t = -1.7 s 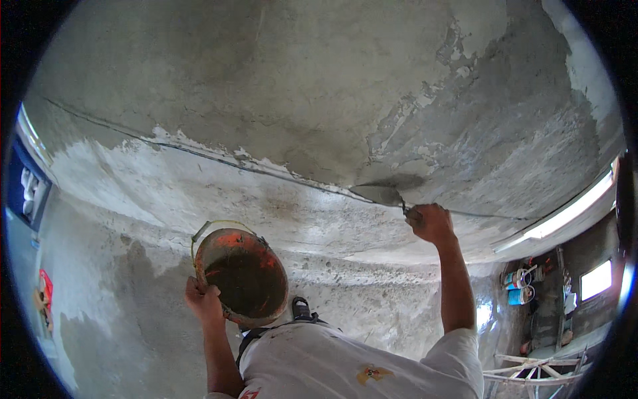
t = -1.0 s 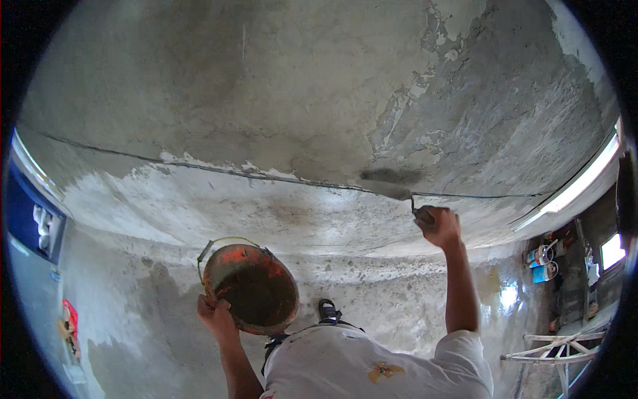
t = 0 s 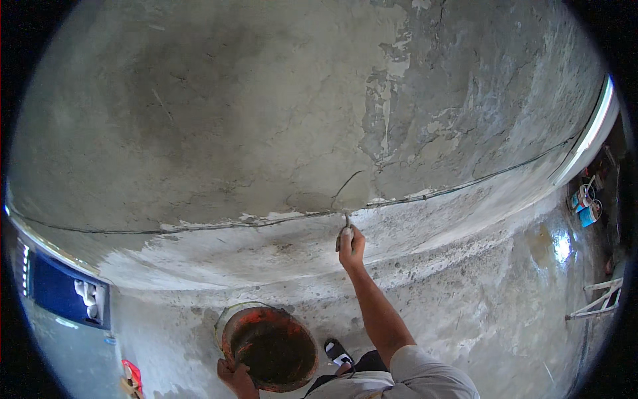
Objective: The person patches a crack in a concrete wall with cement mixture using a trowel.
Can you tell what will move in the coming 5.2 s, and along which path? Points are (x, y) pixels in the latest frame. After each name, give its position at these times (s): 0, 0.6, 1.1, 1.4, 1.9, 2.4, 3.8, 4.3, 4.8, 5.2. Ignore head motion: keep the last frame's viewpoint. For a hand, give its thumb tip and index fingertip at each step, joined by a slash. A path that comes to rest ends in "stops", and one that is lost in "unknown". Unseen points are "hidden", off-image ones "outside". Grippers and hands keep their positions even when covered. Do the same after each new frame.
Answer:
orange cement bucket: (269, 347) (287, 330) (279, 343) (261, 357) (236, 363) (250, 335) (264, 320) (254, 326) (254, 336) (251, 343)
pointed metal trowel: (349, 198) (375, 271) (329, 305) (325, 316) (297, 294) (273, 336) (353, 224) (343, 201) (342, 193) (358, 196)
left hand: (245, 367)/(231, 369) (263, 351)/(249, 353) (254, 357)/(241, 357) (238, 369)/(227, 369) (218, 372)/(209, 369) (225, 351)/(212, 357) (236, 334)/(221, 339) (230, 338)/(216, 343) (233, 351)/(220, 356) (231, 360)/(219, 364)
right hand: (343, 228)/(340, 239) (389, 298)/(394, 308) (356, 341)/(364, 331) (332, 358)/(343, 352) (315, 337)/(322, 334) (311, 331)/(306, 323) (385, 257)/(387, 243) (385, 228)/(384, 214) (389, 217)/(387, 201) (402, 216)/(397, 201)

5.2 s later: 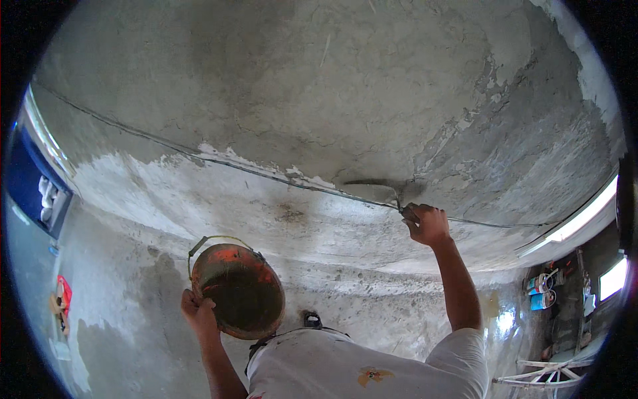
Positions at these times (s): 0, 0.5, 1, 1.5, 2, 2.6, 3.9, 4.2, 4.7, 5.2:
orange cement bucket: (238, 291) (234, 287) (234, 284) (232, 291) (229, 288) (226, 296) (168, 320) (140, 313) (150, 318) (192, 301)
pointed metal trowel: (379, 195) (395, 202) (369, 179) (368, 176) (382, 267) (275, 321) (210, 331) (176, 321) (157, 321) (248, 300)
left hand: (210, 303)/(197, 305) (205, 300)/(192, 302) (205, 290)/(192, 291) (204, 296)/(192, 295) (201, 293)/(189, 293) (203, 292)/(195, 292) (150, 308)/(135, 290) (124, 304)/(108, 277) (132, 304)/(121, 279) (164, 289)/(152, 258)
right hand: (406, 222)/(406, 209) (418, 231)/(420, 221) (406, 211)/(406, 196) (403, 209)/(404, 194) (375, 301)/(378, 304) (290, 344)/(297, 334) (244, 359)/(238, 346) (208, 346)/(197, 332) (184, 343)/(178, 329) (274, 335)/(278, 321)

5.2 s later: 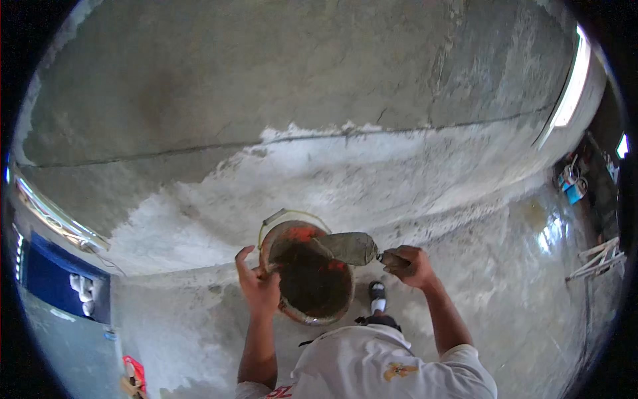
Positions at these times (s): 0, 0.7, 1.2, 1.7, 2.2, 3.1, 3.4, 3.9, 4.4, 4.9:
orange cement bucket: (307, 271) (343, 225) (323, 230) (290, 245) (265, 256) (269, 261) (267, 269) (270, 270) (272, 272) (284, 261)
pointed metal trowel: (354, 249) (377, 138) (315, 142) (297, 134) (324, 132) (297, 122) (315, 123) (320, 123) (329, 123) (374, 134)
left hand: (273, 274)/(251, 248) (314, 241)/(289, 223) (302, 248)/(277, 234) (272, 262)/(248, 252) (251, 274)/(228, 265) (256, 280)/(232, 271) (253, 287)/(228, 279) (256, 291)/(232, 282) (258, 290)/(234, 281) (262, 277)/(239, 266)
right hand: (390, 269)/(389, 254) (409, 158)/(407, 147) (354, 158)/(350, 147) (328, 148)/(331, 151) (353, 135)/(361, 139) (321, 115)/(344, 116) (341, 118)/(359, 113) (351, 120)/(357, 114) (367, 128)/(371, 122) (408, 141)/(411, 136)

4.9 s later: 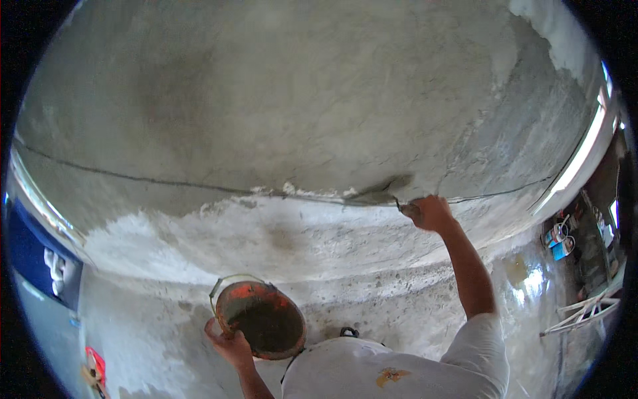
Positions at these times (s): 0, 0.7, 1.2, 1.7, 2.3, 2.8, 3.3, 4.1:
orange cement bucket: (260, 319) (312, 315) (322, 345) (289, 386) outside outside (244, 378) (283, 342)
pointed metal trowel: (377, 199) (332, 323) (360, 349) (323, 375) (316, 397) outside (266, 370) (305, 339)
left hand: (236, 330)/(213, 316) (277, 316)/(261, 309) (295, 347)/(278, 332) (266, 389)/(245, 375) outside/(233, 392) (222, 396)/(205, 380) (215, 373)/(200, 355) (248, 334)/(238, 318)
right hand: (411, 215)/(415, 209) (367, 338)/(367, 328) (372, 377)/(376, 370) (349, 397)/(351, 387) outside outside (307, 380)/(298, 370) (340, 345)/(332, 338)

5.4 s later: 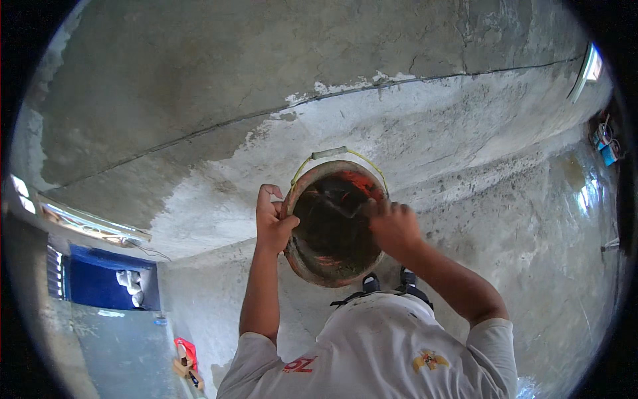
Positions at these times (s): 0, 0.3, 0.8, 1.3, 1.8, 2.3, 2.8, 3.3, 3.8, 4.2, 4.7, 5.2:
orange cement bucket: (334, 223) (323, 225) (316, 227) (318, 227) (322, 227) (331, 222) (332, 224) (342, 219) (348, 218) (347, 216) (324, 210) (305, 183)
pointed metal trowel: (340, 212) (321, 243) (309, 249) (300, 252) (309, 241) (323, 230) (334, 223) (346, 233) (344, 234) (347, 226) (365, 212) (361, 183)
left hand: (295, 218)/(278, 195) (283, 215)/(266, 194) (274, 218)/(260, 196) (275, 216)/(261, 195) (283, 216)/(268, 195) (294, 209)/(281, 193) (298, 214)/(283, 199) (308, 207)/(295, 194) (319, 204)/(306, 192) (308, 204)/(295, 197) (287, 203)/(266, 197) (268, 172)/(246, 163)
right hand: (376, 224)/(375, 207) (356, 250)/(353, 239) (342, 252)/(342, 245) (333, 266)/(334, 256) (343, 247)/(346, 246) (361, 228)/(364, 228) (375, 231)/(377, 223) (393, 240)/(391, 235) (389, 240)/(383, 233) (384, 245)/(382, 239) (400, 245)/(403, 232) (395, 225)/(400, 212)

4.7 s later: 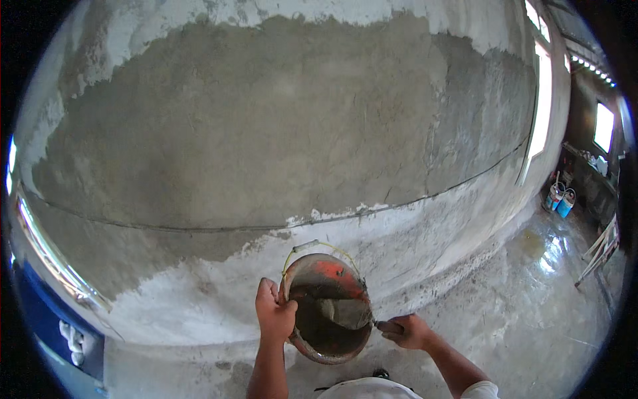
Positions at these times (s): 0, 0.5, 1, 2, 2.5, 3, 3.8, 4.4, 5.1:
orange cement bucket: (325, 308) (312, 286) (295, 257) (264, 288) (247, 347) (225, 363) (249, 346) (237, 353) (249, 344)
pointed metal trowel: (351, 314) (349, 290) (324, 237) (297, 18) (255, 17) (259, 17) (289, 2) (309, 19) (311, 23)
left hand: (291, 303)/(276, 296) (278, 275)/(261, 265) (252, 248)/(232, 245) (212, 286)/(196, 284) (219, 358)/(216, 370) (223, 394)/(217, 394) (240, 375)/(229, 378) (235, 386)/(230, 388) (246, 376)/(236, 379)
right hand: (384, 336)/(385, 327) (380, 320)/(383, 309) (372, 257)/(370, 245) (318, 35)/(329, 36) (270, 33)/(270, 49) (281, 37)/(293, 41) (311, 38)/(317, 31) (332, 46)/(342, 45) (335, 45)/(344, 49)

